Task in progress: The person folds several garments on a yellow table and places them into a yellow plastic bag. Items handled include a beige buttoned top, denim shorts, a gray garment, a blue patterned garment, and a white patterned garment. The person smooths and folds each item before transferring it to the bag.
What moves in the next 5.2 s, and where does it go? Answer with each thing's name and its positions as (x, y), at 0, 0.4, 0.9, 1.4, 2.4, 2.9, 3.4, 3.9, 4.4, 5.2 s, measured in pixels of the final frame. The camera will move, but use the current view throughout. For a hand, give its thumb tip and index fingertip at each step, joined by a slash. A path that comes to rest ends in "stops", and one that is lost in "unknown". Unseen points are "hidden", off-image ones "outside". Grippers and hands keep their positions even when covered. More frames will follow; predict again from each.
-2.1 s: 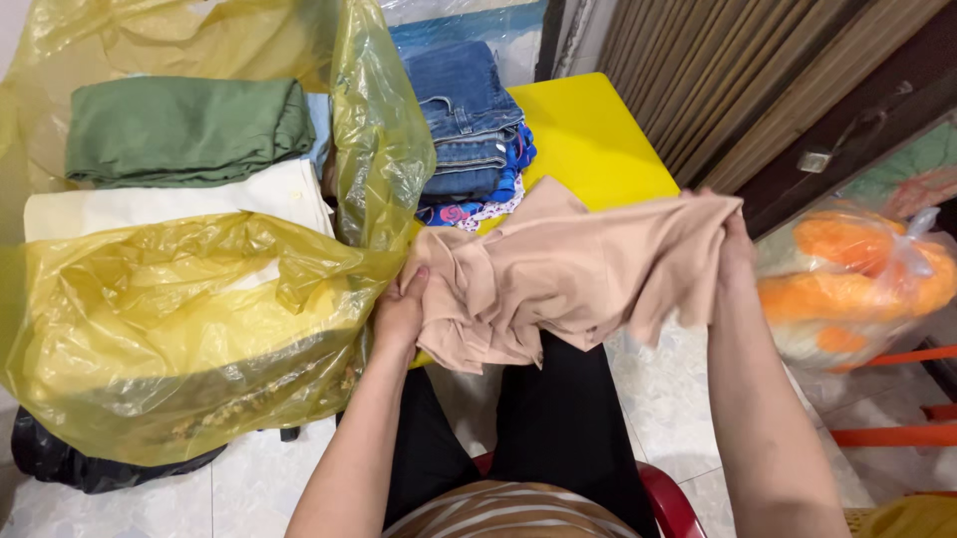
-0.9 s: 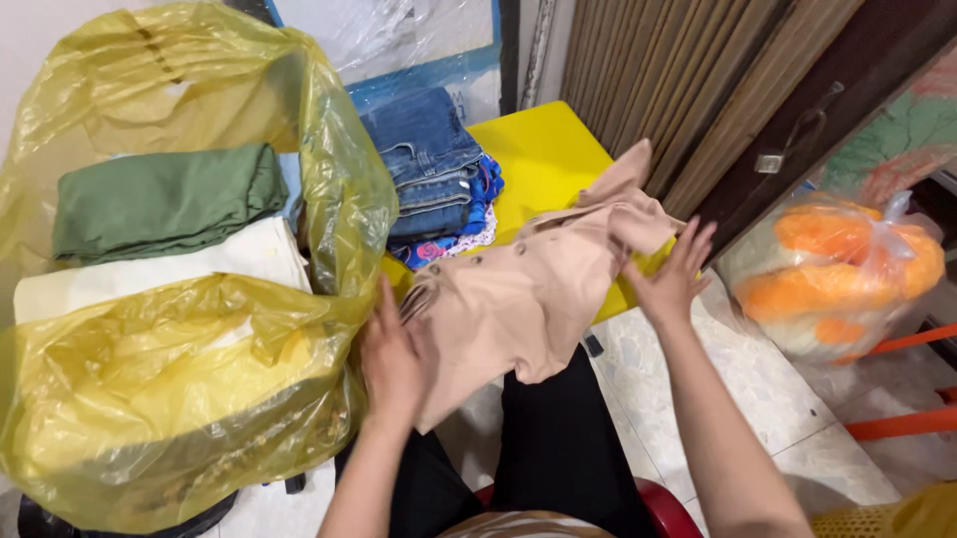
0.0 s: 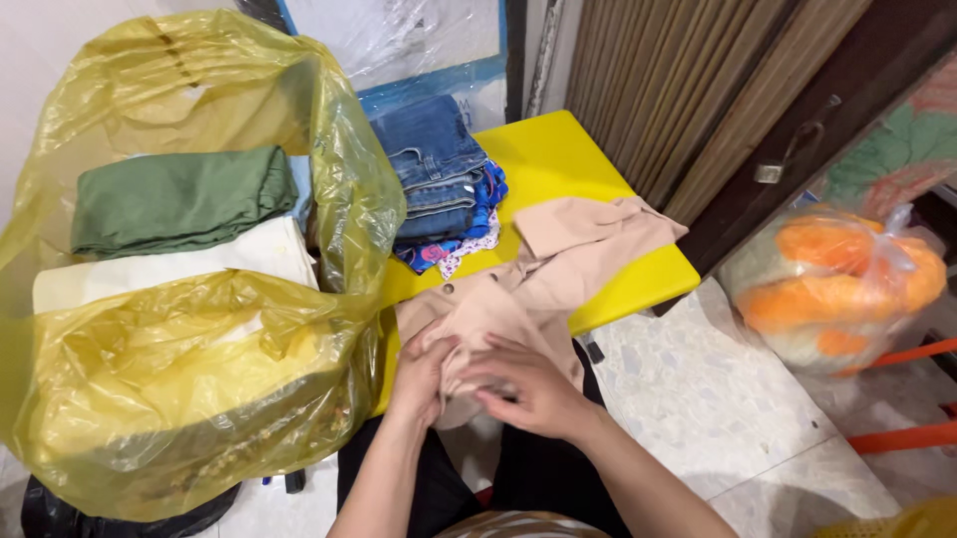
beige buttoned top: (523, 299) (502, 315) (497, 350) (524, 279) (519, 308) (537, 271) (552, 286) (557, 286) (564, 294) (572, 298)
left hand: (452, 337)/(457, 321) (368, 345)/(373, 325) (400, 456)/(404, 398) (374, 179)/(375, 146) (449, 117)/(442, 68) (442, 366)/(427, 327) (491, 386)/(484, 373) (532, 428)/(520, 375) (473, 373)/(461, 356) (490, 312)/(510, 281)
right hand: (485, 395)/(474, 373) (566, 316)/(578, 274) (601, 308)/(593, 279) (730, 223)/(724, 222) (742, 282)/(724, 268) (598, 339)/(641, 312) (681, 370)/(681, 369) (707, 383)/(697, 359) (750, 358)/(725, 346) (715, 317)/(676, 296)

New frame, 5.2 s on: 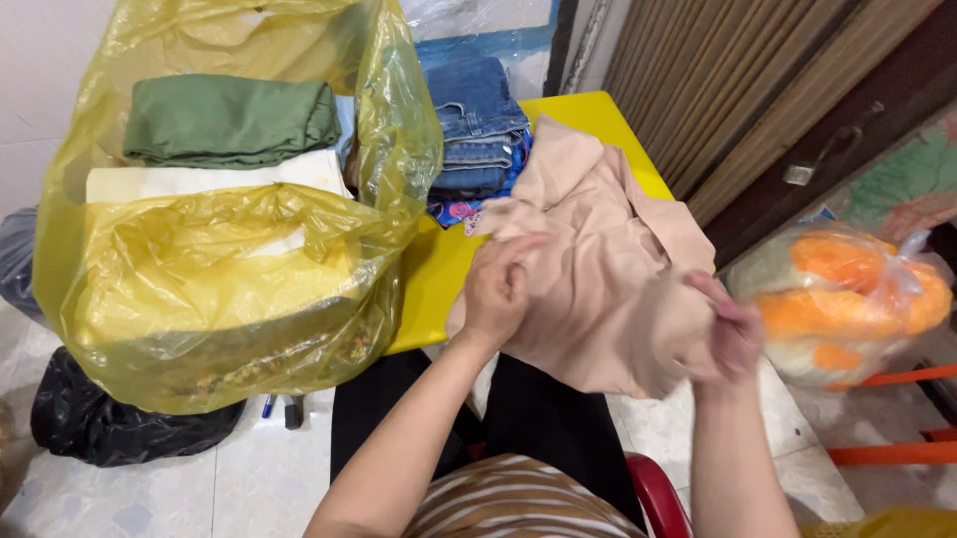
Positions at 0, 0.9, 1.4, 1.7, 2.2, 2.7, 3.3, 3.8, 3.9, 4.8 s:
beige buttoned top: (591, 269) (477, 291) (413, 314) (422, 313) (441, 306) (430, 307) (438, 311) (429, 311) (432, 309) (445, 303)
left hand: (511, 271)/(535, 243) (353, 322)/(357, 329) (260, 334)/(245, 303) (229, 328)/(220, 297) (235, 317)/(224, 291) (241, 335)/(232, 309) (224, 328)/(218, 309) (213, 334)/(206, 310) (215, 335)/(205, 309) (231, 332)/(214, 304)
right hand: (725, 305)/(690, 282) (588, 318)/(596, 264) (589, 387)/(583, 354) (651, 303)/(646, 295) (617, 237)/(628, 216) (558, 235)/(570, 230) (593, 327)/(596, 316) (612, 337)/(614, 321) (642, 325)/(632, 307) (709, 212)/(683, 199)

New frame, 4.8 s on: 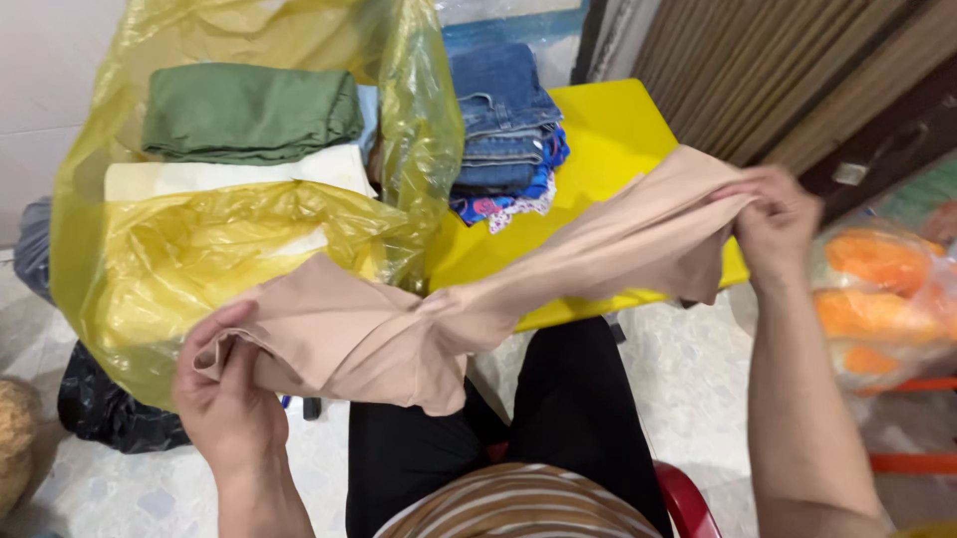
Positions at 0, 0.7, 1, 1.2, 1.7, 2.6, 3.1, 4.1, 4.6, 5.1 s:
beige buttoned top: (471, 306) (536, 136) (580, 247) (567, 253) (567, 268) (581, 288) (567, 275) (579, 270) (586, 264) (608, 263)
left hand: (253, 335)/(236, 306) (341, 80)/outside (466, 309)/(503, 277) (467, 372)/(520, 324) (494, 390)/(472, 344) (444, 321)/(496, 321) (445, 343)/(426, 316) (424, 360)/(422, 334) (474, 341)/(464, 303) (496, 288)/(479, 276)
right hand: (751, 213)/(723, 199) (865, 107)/(858, 103) (703, 278)/(695, 262) (689, 326)/(707, 262) (538, 395)/(534, 364) (657, 404)/(652, 401) (612, 283)/(603, 254) (500, 366)/(502, 309) (519, 339)/(509, 315) (626, 260)/(597, 251)

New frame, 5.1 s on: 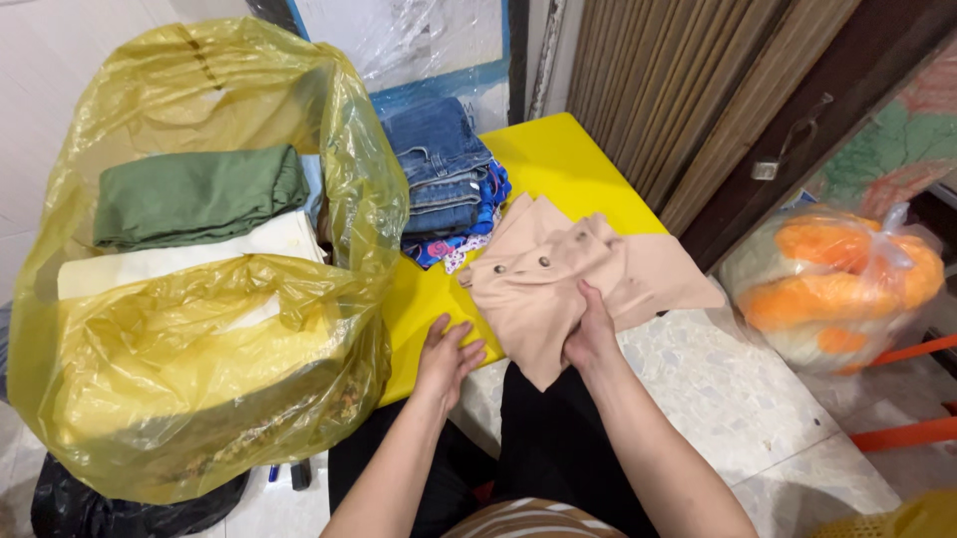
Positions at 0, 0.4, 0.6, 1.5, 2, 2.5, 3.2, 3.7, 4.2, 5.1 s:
beige buttoned top: (568, 284) (564, 278) (549, 281) (557, 300) (592, 281) (627, 247) (527, 292) (536, 290) (541, 284) (561, 295)
left hand: (464, 325)/(449, 315) (487, 296)/(475, 283) (459, 294)/(446, 295) (496, 367)/(542, 339) (552, 255)/(577, 242) (565, 192)/(576, 190) (457, 297)/(426, 274) (463, 296)/(434, 275) (450, 269)/(443, 267) (461, 340)/(512, 282)
right hand: (583, 279)/(558, 275) (587, 269)/(564, 273) (590, 279)/(582, 272) (656, 311)/(634, 308) (715, 257)/(701, 246) (775, 163)/(763, 157) (611, 226)/(658, 197) (633, 191)/(640, 197) (468, 351)/(472, 284) (603, 369)/(561, 354)

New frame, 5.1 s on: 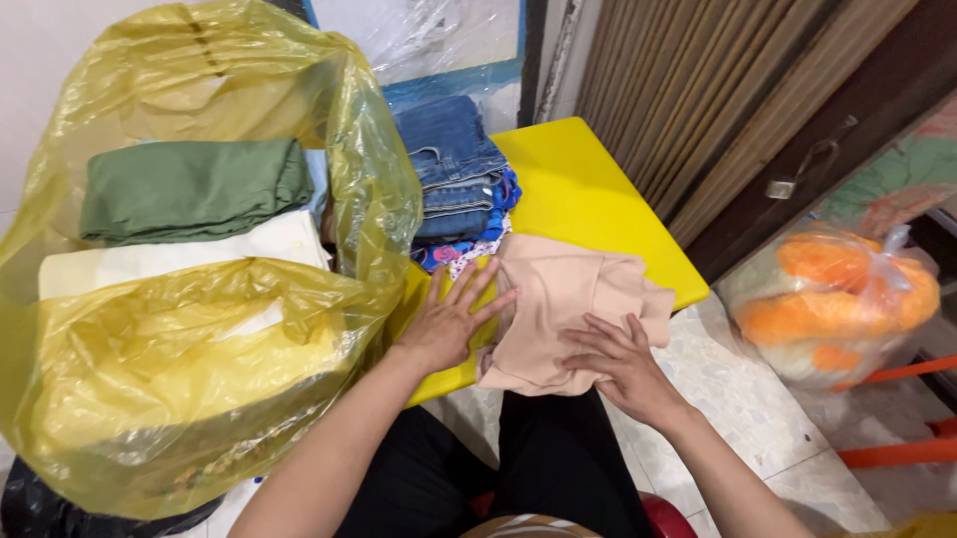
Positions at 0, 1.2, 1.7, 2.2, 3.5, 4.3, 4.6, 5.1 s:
beige buttoned top: (568, 306) (575, 283) (570, 274) (573, 268) (520, 310) (518, 310) (523, 309) (526, 323)
left hand: (464, 348)/(519, 290) (541, 297)/(502, 276) (528, 284)/(501, 257) (529, 287)/(526, 259) (485, 281)/(456, 281) (510, 327)/(517, 288) (510, 321)/(524, 284) (495, 349)/(514, 318)
right hand: (607, 384)/(565, 366) (630, 325)/(646, 329) (631, 310)/(649, 289) (616, 284)/(617, 266) (543, 318)/(543, 289) (572, 301)/(570, 277) (541, 319)/(541, 274) (563, 363)/(550, 339)

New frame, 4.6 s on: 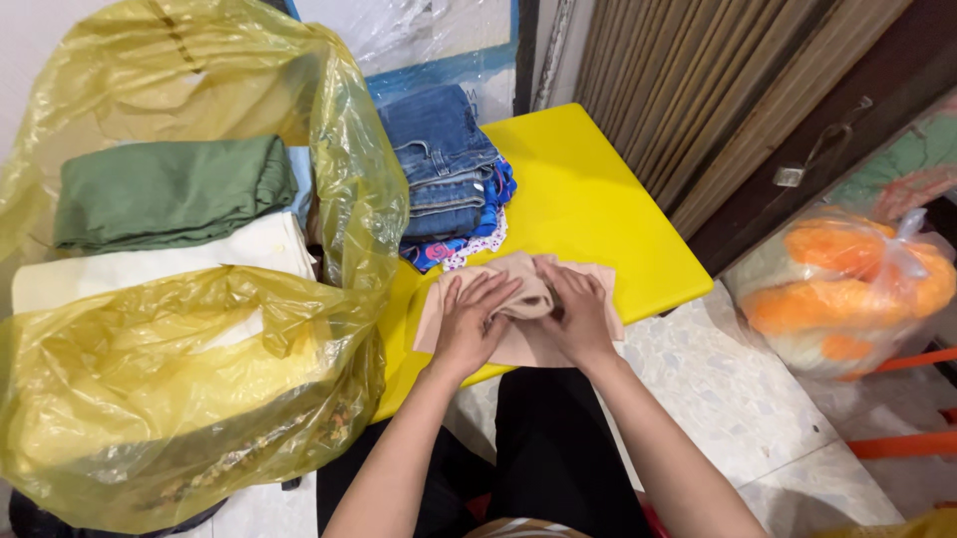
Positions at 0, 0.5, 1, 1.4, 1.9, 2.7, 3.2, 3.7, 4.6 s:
beige buttoned top: (520, 306) (523, 320) (520, 322) (520, 315) (524, 313) (481, 237) (225, 198) (227, 226) (167, 214)
left hand: (507, 319)/(521, 281) (492, 348)/(511, 316) (487, 349)/(509, 323) (494, 350)/(509, 327) (491, 318)/(496, 290) (410, 250)/(337, 177) (129, 179)/(82, 171) (197, 179)/(158, 137) (452, 414)/(458, 361)
right hand: (539, 316)/(538, 270) (562, 361)/(549, 337) (559, 297)/(565, 293) (574, 282)/(578, 284) (543, 306)/(581, 255) (550, 198)/(550, 149) (257, 152)/(263, 108) (222, 200)/(200, 155) (465, 250)/(443, 152)

